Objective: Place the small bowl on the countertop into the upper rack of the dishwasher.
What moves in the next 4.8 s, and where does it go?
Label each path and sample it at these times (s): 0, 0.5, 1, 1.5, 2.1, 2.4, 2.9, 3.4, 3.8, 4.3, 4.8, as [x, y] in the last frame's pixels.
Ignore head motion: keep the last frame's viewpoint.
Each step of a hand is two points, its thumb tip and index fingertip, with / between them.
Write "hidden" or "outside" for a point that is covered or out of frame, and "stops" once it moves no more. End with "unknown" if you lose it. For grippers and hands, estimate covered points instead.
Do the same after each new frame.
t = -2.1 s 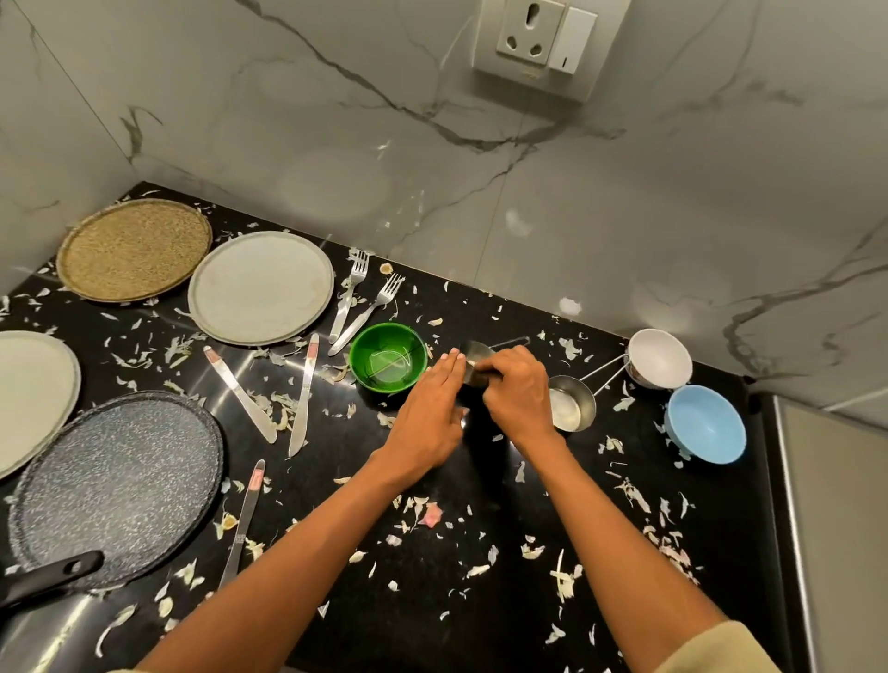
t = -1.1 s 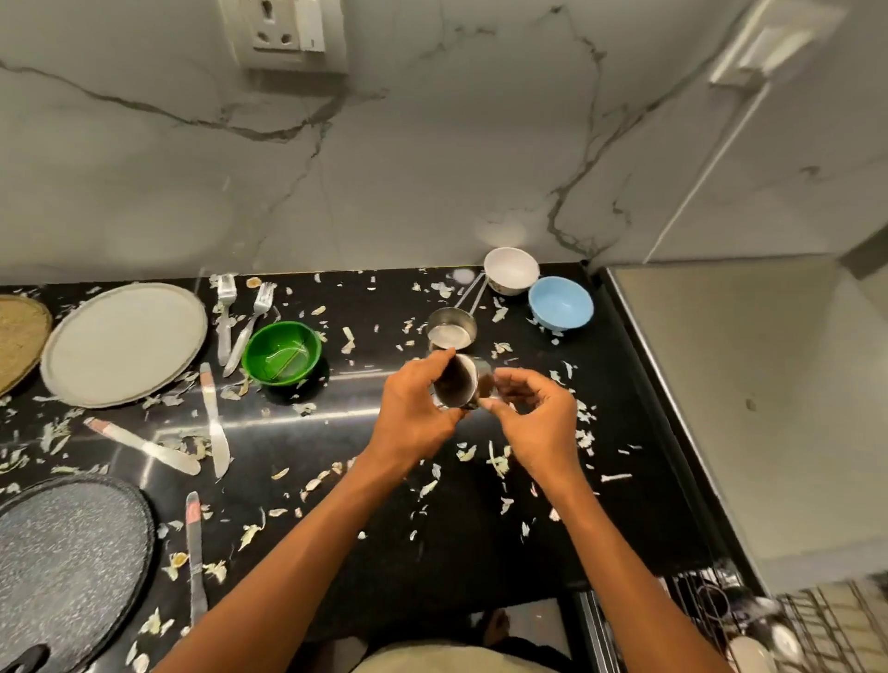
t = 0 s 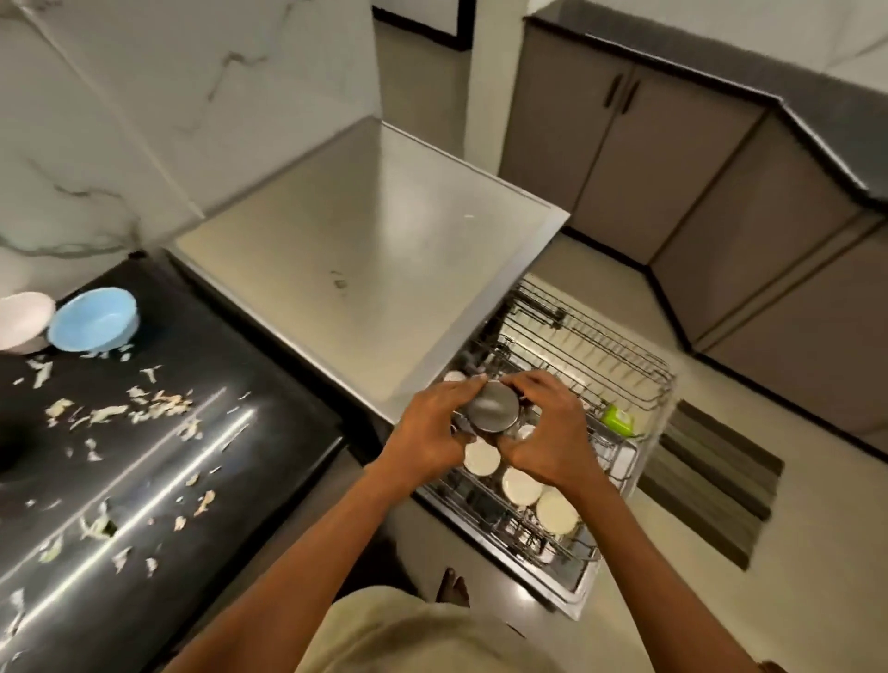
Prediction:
small steel measuring cup: [491, 407] [566, 387] [578, 391] [596, 394] [597, 399] stops
left hand: [467, 435]/[487, 381] [518, 384]/[547, 367] [530, 369]/[555, 360] [548, 378]/[571, 371] [552, 399]/[576, 377] [553, 406]/[569, 385] [552, 409]/[567, 387] [552, 402]/[566, 367] [533, 378]/[538, 329] [380, 417]/[369, 356] [128, 539]/[85, 472]
right hand: [493, 437]/[506, 384] [559, 394]/[584, 358] [573, 395]/[589, 350] [588, 391]/[609, 368] [594, 403]/[610, 383] [593, 409]/[604, 387] [598, 414]/[608, 392] [575, 401]/[586, 373] [539, 376]/[548, 345] [385, 413]/[384, 366] [143, 505]/[118, 452]

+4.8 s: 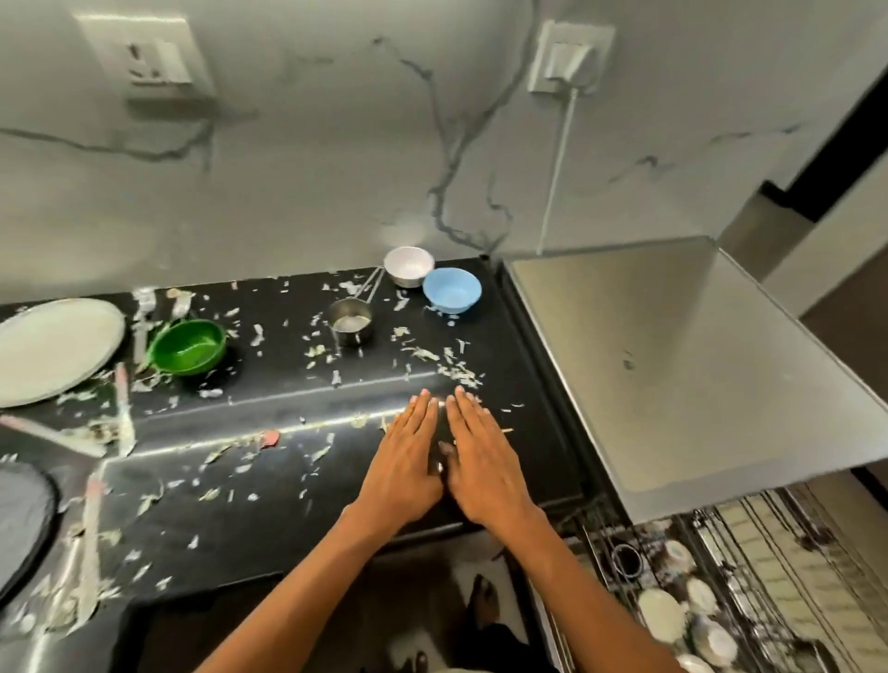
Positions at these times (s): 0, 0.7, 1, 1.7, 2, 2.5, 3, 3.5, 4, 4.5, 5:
larger steel measuring cup with wire handle: [350, 321] [350, 321] [339, 324] [312, 356] [336, 370] [451, 417] [629, 497] [796, 630] [848, 654] [839, 611] [797, 573]
left hand: [426, 459]/[426, 394] [349, 360]/[332, 325] [335, 361]/[322, 324] [321, 381]/[273, 334] [339, 399]/[305, 339] [443, 446]/[448, 370] [572, 499]/[609, 446] [714, 569]/[751, 562] [787, 578]/[817, 578] [768, 568]/[816, 552] [743, 558]/[777, 537]
right hand: [443, 441]/[449, 393] [357, 352]/[343, 320] [345, 342]/[338, 339] [323, 359]/[318, 346] [358, 382]/[356, 347] [456, 454]/[458, 375] [634, 540]/[673, 472] outside/[862, 609] outside [835, 616]/[874, 600] [792, 568]/[827, 567]

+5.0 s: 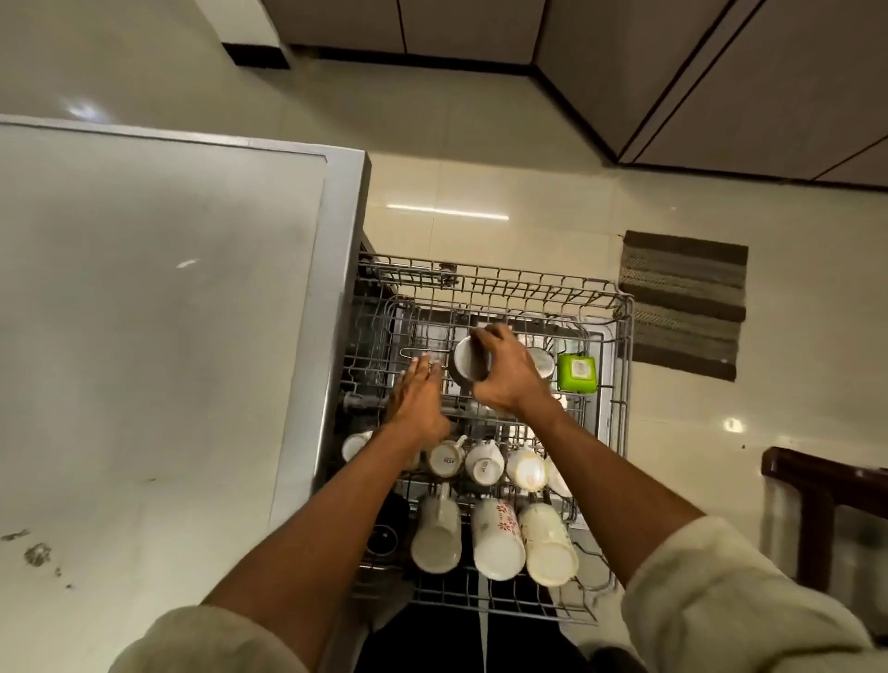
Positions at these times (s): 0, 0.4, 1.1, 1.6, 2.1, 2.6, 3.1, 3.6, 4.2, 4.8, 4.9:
larger steel measuring cup with wire handle: [470, 359] [453, 351] [441, 355] stops
left hand: [433, 418]/[434, 353] [426, 402]/[425, 348] [441, 398]/[420, 359] [440, 396]/[422, 344] [431, 416]/[421, 352] [450, 462]/[433, 390] [386, 560]/[321, 494] outside outside outside outside
right hand: [459, 390]/[477, 331] [448, 375]/[457, 323] [440, 374]/[450, 327] [442, 399]/[443, 351] [462, 422]/[460, 365] [473, 449]/[467, 389] [386, 541]/[354, 475] outside outside outside outside

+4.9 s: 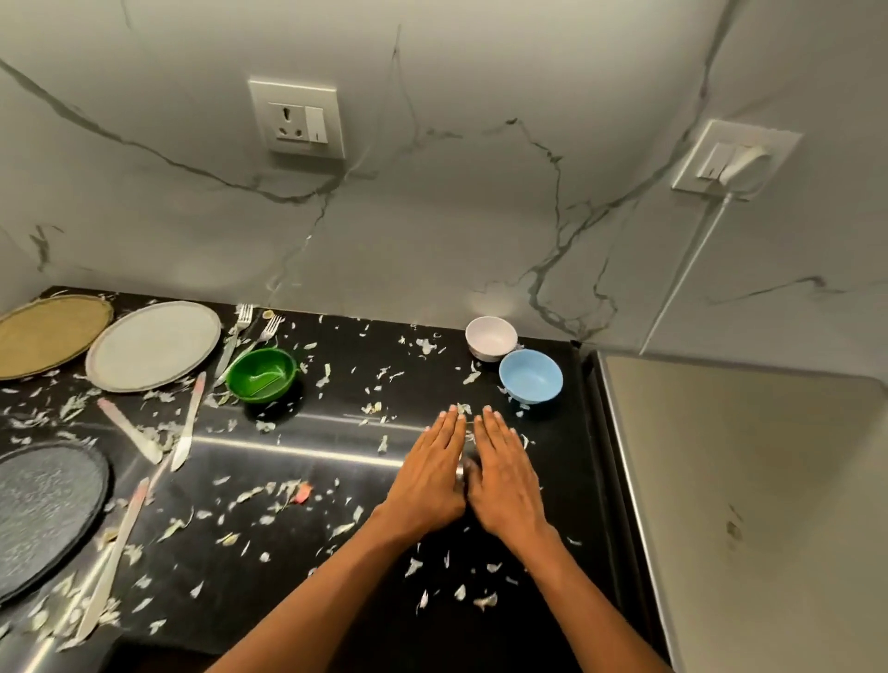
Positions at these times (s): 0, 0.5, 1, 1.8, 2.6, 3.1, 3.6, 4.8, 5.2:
light blue bowl: [530, 376] [530, 376] [511, 405] [536, 503] outside outside outside outside outside
left hand: [461, 474]/[460, 411] [501, 435]/[504, 378] [477, 436]/[482, 382] [498, 512]/[503, 469] outside outside outside outside outside
right hand: [471, 455]/[483, 411] [528, 424]/[525, 397] [531, 434]/[516, 426] [553, 561]/[539, 533] outside outside outside outside outside

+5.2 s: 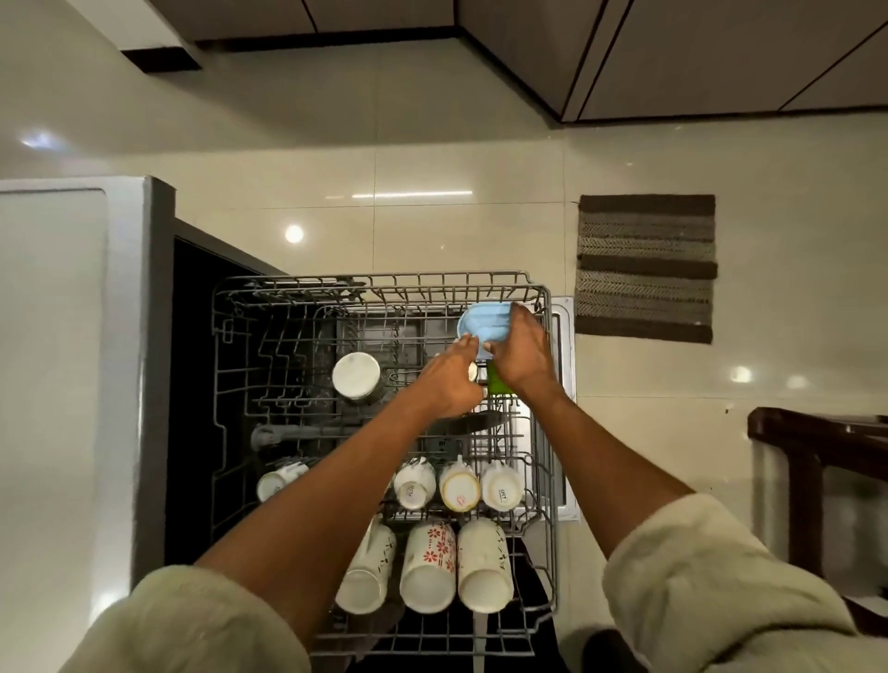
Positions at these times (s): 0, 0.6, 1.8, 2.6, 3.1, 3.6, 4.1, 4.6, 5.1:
left hand: [476, 392]/[471, 332] [497, 388]/[478, 328] outside outside outside outside outside outside outside
right hand: [489, 348]/[510, 307] [493, 376]/[513, 319] outside outside outside outside outside outside outside

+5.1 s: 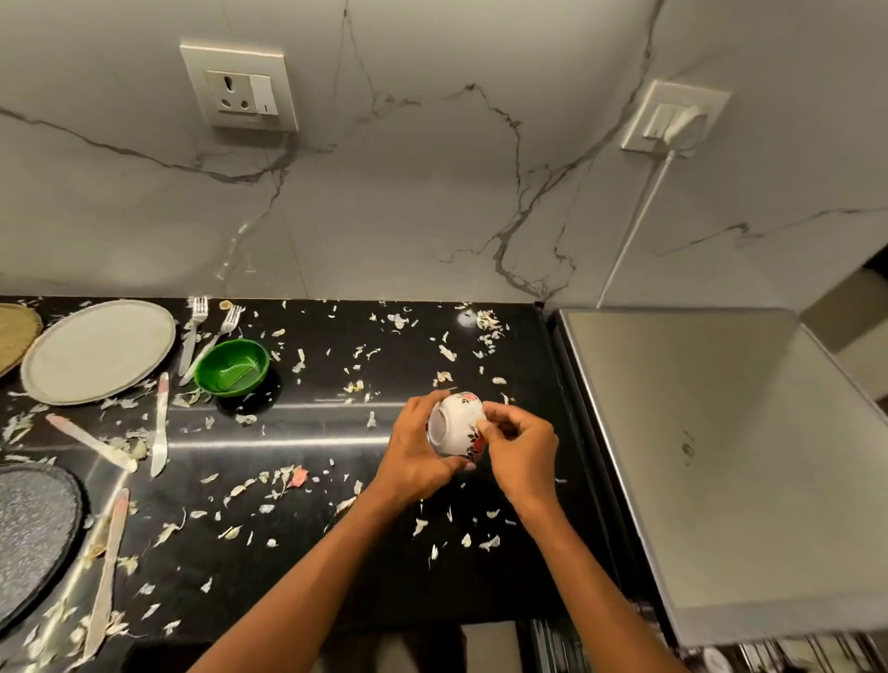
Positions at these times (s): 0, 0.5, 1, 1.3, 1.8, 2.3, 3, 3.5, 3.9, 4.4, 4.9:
small white floral bowl: [458, 425] [552, 533] outside outside outside outside outside outside outside outside outside
left hand: [475, 471]/[455, 400] [559, 590]/[582, 519] outside outside outside outside outside outside outside outside outside
right hand: [483, 430]/[482, 408] [557, 602]/[583, 517] outside outside outside outside outside outside outside outside outside

